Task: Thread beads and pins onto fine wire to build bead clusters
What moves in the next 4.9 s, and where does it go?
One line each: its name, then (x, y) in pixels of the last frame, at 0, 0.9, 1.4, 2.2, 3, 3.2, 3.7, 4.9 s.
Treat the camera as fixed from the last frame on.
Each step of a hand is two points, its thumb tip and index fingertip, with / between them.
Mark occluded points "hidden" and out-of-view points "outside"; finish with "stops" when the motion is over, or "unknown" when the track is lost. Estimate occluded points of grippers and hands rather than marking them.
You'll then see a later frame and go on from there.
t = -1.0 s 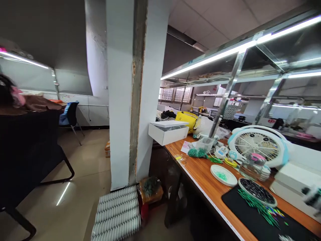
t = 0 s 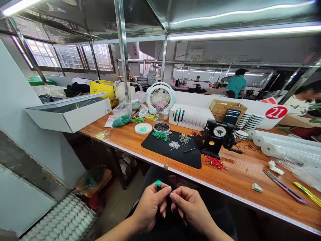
green bead cluster: (159, 183) (159, 183) (159, 182) (148, 171) (168, 187) (164, 185) (160, 183) (161, 186)
left hand: (170, 186)/(169, 192) (164, 186)/(163, 193) (165, 185)/(163, 193) (158, 176)/(156, 183) (174, 192)/(173, 199) (170, 189)/(169, 196) (166, 186)/(165, 194) (169, 189)/(169, 194)
right hand: (172, 191)/(173, 202) (172, 193)/(173, 203) (171, 193)/(174, 204) (170, 211)/(176, 219) (173, 188)/(172, 193) (174, 188)/(174, 195) (183, 198)/(186, 203) (175, 191)/(176, 199)

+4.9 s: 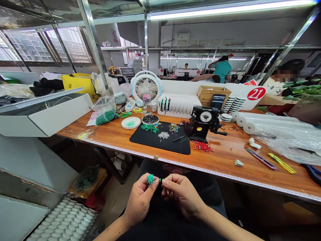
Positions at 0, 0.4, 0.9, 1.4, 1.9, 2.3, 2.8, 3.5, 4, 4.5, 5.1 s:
green bead cluster: (150, 179) (129, 176) (147, 168) (148, 176) (133, 171) (153, 190) hidden hidden (155, 162) (158, 174) (157, 176)
fine wire: hidden hidden hidden hidden hidden hidden (168, 190) (170, 181) (172, 174) (170, 177) (168, 182)
small green pin: hidden hidden hidden hidden hidden hidden hidden hidden (166, 170) (168, 178) (170, 186)
left hand: (158, 180)/(159, 185) (142, 177)/(144, 179) (151, 166)/(153, 167) (161, 176)/(163, 179) (141, 170)/(143, 174) (157, 184)/(161, 189) (143, 129)/(142, 128) (146, 129)/(143, 130) (165, 167)/(164, 171) (166, 177)/(165, 182) (164, 178)/(162, 186)
right hand: (163, 181)/(165, 188) (184, 182)/(189, 191) (164, 194)/(170, 200) (163, 191)/(168, 198) (180, 204)/(187, 209) (187, 208)/(179, 188) (168, 192)/(172, 196) (172, 199)/(172, 199) (174, 174)/(174, 181) (172, 178)/(172, 184) (171, 180)/(174, 186)

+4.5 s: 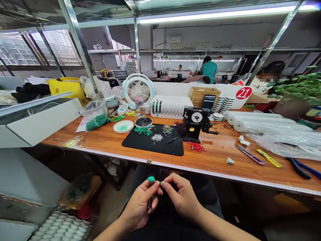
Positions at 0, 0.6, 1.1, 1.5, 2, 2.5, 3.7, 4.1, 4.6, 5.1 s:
green bead cluster: (151, 179) (150, 181) (152, 185) (148, 184) (156, 183) (152, 180) (153, 183) (154, 185) (156, 183) (153, 183)
fine wire: (163, 182) (161, 187) (160, 182) (160, 185) (160, 188) (160, 191) hidden hidden hidden hidden
small green pin: (160, 183) (163, 191) (165, 198) (167, 204) hidden hidden hidden hidden hidden hidden
left hand: (158, 182)/(159, 187) (157, 183)/(155, 191) (161, 185)/(158, 192) (159, 184)/(160, 190) (163, 188)/(162, 190) (157, 184)/(155, 192) (157, 184)/(155, 192) (159, 187)/(155, 195) (160, 186)/(161, 190) (158, 186)/(159, 191)
right hand: (164, 183)/(165, 189) (163, 185)/(167, 191) (162, 180)/(161, 187) (162, 189)/(162, 195) (162, 183)/(161, 188) (162, 191)/(163, 196) (160, 192)/(158, 196) (159, 196)/(159, 200) (163, 182)/(162, 188) (163, 182)/(163, 188)

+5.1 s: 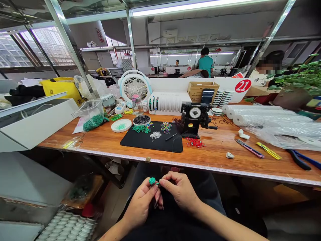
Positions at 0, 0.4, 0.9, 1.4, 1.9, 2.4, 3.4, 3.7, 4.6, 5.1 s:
green bead cluster: (152, 181) (149, 179) (149, 179) (150, 178) (149, 178) (154, 182) (153, 180) (146, 178) stops
fine wire: hidden (161, 192) (160, 190) (160, 191) (162, 184) hidden hidden (158, 185) (155, 188) (159, 183)
left hand: (158, 184)/(158, 189) (156, 181)/(154, 189) (155, 183)/(152, 192) (155, 183)/(153, 192) (154, 182)/(153, 187) (155, 182)/(153, 189) (158, 184)/(158, 189) (151, 181)/(153, 184) (152, 182)/(151, 189) (151, 181)/(153, 185)
right hand: (162, 180)/(162, 185) (165, 194)/(167, 195) (166, 195)/(168, 195) (167, 197)/(170, 196) (164, 183)/(167, 187) (159, 198)/(160, 203) (159, 182)/(158, 185) (160, 184)/(161, 185) (159, 189)/(157, 190) (161, 185)/(163, 183)

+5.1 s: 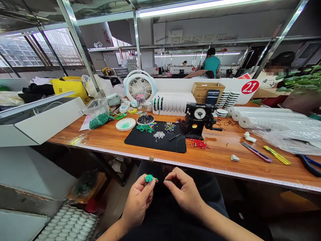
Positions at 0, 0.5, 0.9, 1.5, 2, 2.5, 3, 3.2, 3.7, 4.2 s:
green bead cluster: (148, 178) (153, 181) (151, 178) (156, 179) (150, 176) (152, 177) (151, 177) (152, 178) (152, 188) (150, 184)
fine wire: (162, 181) (159, 189) (157, 195) (160, 185) (163, 176) (162, 173) (161, 177) (160, 179) (162, 186) (165, 192)
left hand: (154, 180)/(156, 184) (159, 183)/(156, 188) (152, 178)/(150, 184) (161, 182)/(160, 188) (155, 180)/(155, 185) (156, 182)/(152, 189) (155, 183)/(151, 189) (156, 182)/(156, 187) (161, 186)/(163, 189) (153, 182)/(149, 190)
right hand: (164, 184)/(166, 182) (156, 203)/(155, 186) (161, 203)/(164, 207) (162, 180)/(161, 184) (165, 176)/(164, 178) (165, 171)/(164, 173) (166, 178)/(163, 180) (166, 182)/(162, 182) (162, 186)/(160, 186) (172, 191)/(174, 194)

